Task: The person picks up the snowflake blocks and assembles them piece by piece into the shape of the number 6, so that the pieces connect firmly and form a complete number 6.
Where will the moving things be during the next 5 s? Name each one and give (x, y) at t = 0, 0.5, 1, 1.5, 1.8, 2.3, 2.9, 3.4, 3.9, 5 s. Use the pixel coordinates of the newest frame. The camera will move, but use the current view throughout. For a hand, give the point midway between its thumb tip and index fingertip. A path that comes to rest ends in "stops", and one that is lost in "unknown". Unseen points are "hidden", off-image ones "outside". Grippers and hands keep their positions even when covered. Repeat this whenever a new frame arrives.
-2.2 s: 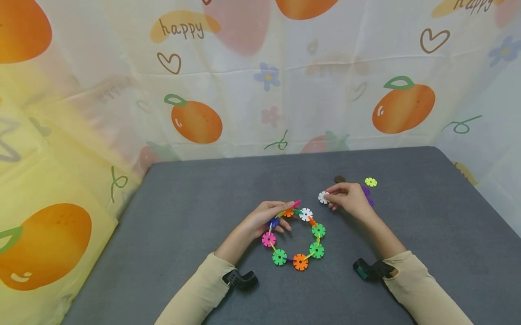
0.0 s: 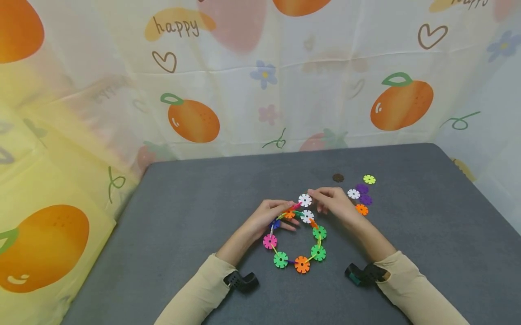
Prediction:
multicolored snowflake block ring: (296, 239) (289, 239) (286, 244) (289, 241) (290, 246) (292, 250) (293, 248) stops
pink snowflake block: (296, 207) (284, 206) (281, 210) (281, 206) (284, 211) (292, 217) (309, 208) (295, 208) (290, 204) hidden
white snowflake block: (304, 200) (290, 199) (287, 205) (286, 200) (288, 202) (298, 211) (317, 206) (305, 207) (300, 202) (306, 206)
left hand: (290, 204) (281, 199) (278, 206) (279, 199) (282, 202) (287, 210) (285, 215) (285, 208) (286, 203) (281, 215)
right hand: (304, 195) (333, 192) (337, 195) (309, 196) (292, 213) (294, 207) (308, 200) (300, 209) (296, 201) (302, 203)

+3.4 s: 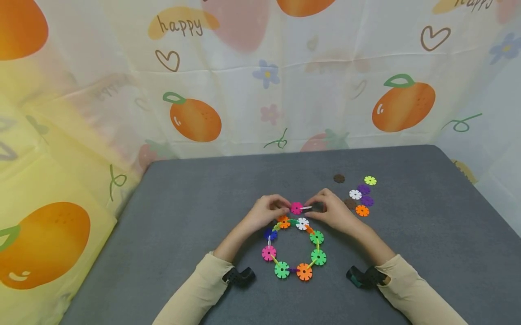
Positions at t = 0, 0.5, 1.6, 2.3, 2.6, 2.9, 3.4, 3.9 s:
multicolored snowflake block ring: (294, 247) (294, 247) (296, 246) (289, 232) (291, 235) (294, 236) (292, 238) (286, 242)
pink snowflake block: (296, 209) (291, 204) hidden hidden hidden hidden hidden (276, 203)
white snowflake block: (306, 208) (301, 202) (307, 206) (305, 197) (303, 199) (305, 200) (302, 203) (290, 212)
right hand: (301, 209) (297, 201) (303, 203) (301, 199) (301, 201) (302, 203) (299, 206) (294, 198)

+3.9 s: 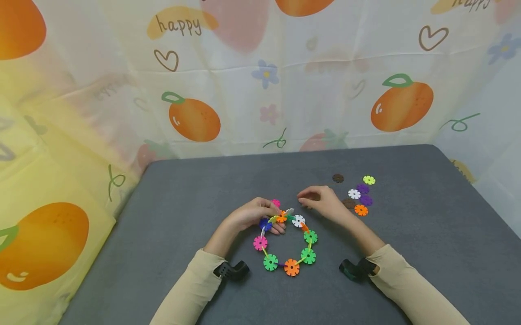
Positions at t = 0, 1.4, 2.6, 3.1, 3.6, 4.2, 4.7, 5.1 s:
multicolored snowflake block ring: (286, 242) (284, 246) (293, 241) (292, 244) (290, 241) (290, 240) (293, 239) (297, 244)
pink snowflake block: (275, 203) (301, 206) (303, 204) (299, 206) (288, 202) (290, 202) (293, 203) (298, 206)
white snowflake block: (354, 194) (354, 194) (354, 194) (354, 194) (354, 194) (353, 192) (336, 195) (333, 198)
left hand: (277, 213) (285, 214) (292, 210) (290, 206) (282, 202) (282, 200) (285, 202) (290, 207)
right hand: (293, 198) (295, 198) (299, 200) (297, 199) (339, 183) (348, 192) (330, 193) (300, 200)

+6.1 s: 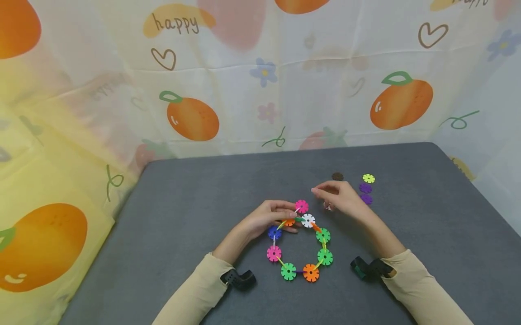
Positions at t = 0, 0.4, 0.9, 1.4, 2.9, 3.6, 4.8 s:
pink snowflake block: (302, 207) (294, 205) (292, 203) (292, 204) (291, 205) (287, 210) (285, 211)
white snowflake block: (296, 212) (288, 210) (286, 209) (286, 210) (285, 210) (281, 214) (278, 216)
white snowflake block: (327, 205) (328, 204) (307, 199) (304, 202) (299, 202) (295, 206) (292, 206)
brown snowflake block: (337, 176) (337, 176) (337, 176) (337, 176) (337, 176) (337, 176) (309, 201)
left hand: (292, 211) (286, 205) (284, 203) (285, 204) stops
right hand: (308, 194) (324, 203) (303, 200) (300, 203) (297, 205) (338, 176) (305, 194)

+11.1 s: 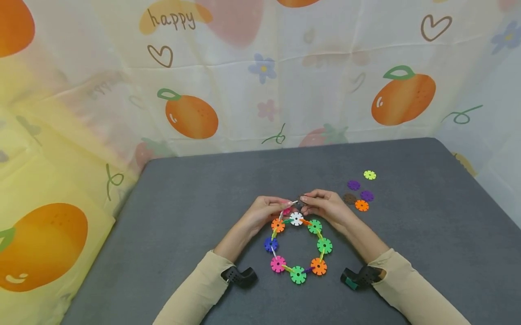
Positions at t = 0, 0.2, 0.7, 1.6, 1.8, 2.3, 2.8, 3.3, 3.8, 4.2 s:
pink snowflake block: (287, 211) (288, 212) (287, 213) (283, 211) (281, 210) (279, 212) stops
white snowflake block: (281, 216) (281, 217) (280, 217) (278, 218) (277, 217) (275, 220) stops
white snowflake block: (294, 202) (295, 203) (293, 205) (290, 203) (289, 202) (285, 204) stops
purple snowflake block: (353, 185) (353, 185) (353, 185) (353, 185) (353, 185) (353, 185) (350, 185) (339, 181) (302, 199) (300, 201)
right hand: (297, 199) (297, 199) (298, 201) (306, 189) (325, 177) (349, 182) (347, 187) (332, 180) (300, 201) (297, 205)

